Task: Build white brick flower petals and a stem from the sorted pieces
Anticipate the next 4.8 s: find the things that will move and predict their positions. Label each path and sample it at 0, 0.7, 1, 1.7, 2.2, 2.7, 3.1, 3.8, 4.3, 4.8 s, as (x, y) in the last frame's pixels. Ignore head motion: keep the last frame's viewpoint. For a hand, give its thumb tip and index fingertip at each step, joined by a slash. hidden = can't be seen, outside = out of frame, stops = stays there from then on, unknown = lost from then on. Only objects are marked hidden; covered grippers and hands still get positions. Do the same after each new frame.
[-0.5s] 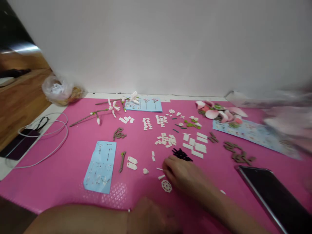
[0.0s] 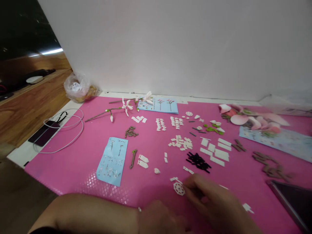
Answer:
thin white rod: (179, 182) (186, 184) (185, 183) (187, 180) (196, 180) (189, 193) (184, 196) (180, 197) (188, 195) (192, 201)
small white cone piece: (156, 171) (156, 171) (156, 171) (156, 171) (161, 174) (169, 185) (172, 191) (174, 194) (171, 193) (176, 200)
left hand: (185, 231)/outside outside outside (160, 211)/(159, 216) (159, 173)/(162, 178) (168, 184)/(172, 186) (179, 194)/(177, 189) (177, 195)/(182, 192) (171, 194)/(177, 189) (183, 206)/(178, 198)
right hand: (186, 183)/(189, 194) (190, 183)/(186, 190) (192, 184)/(182, 186) (192, 181)/(187, 186) (201, 180)/(195, 185) (192, 189)/(190, 199) (189, 194)/(184, 202) (180, 194)/(178, 204) (191, 194)/(182, 190) (196, 196)/(194, 206)

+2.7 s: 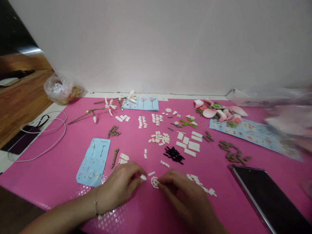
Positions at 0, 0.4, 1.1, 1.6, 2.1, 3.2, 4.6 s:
thin white rod: (157, 182) (153, 186) (150, 188) (156, 184) (155, 190) (153, 191) (154, 195)
small white cone piece: (143, 177) (144, 183) (146, 185) (144, 184) (147, 189) (148, 188) (148, 191)
left hand: (142, 176)/(146, 178) (149, 184)/(148, 180) (147, 186)/(152, 182) (143, 185)/(148, 180) (151, 195)/(148, 188) (153, 192)/(153, 187) (151, 195)/(149, 189)
right hand: (161, 178)/(160, 187) (158, 184)/(154, 191) (151, 184)/(150, 194) (159, 183)/(152, 181) (159, 184)/(160, 193) (157, 190)/(155, 195) (154, 190)/(157, 201)

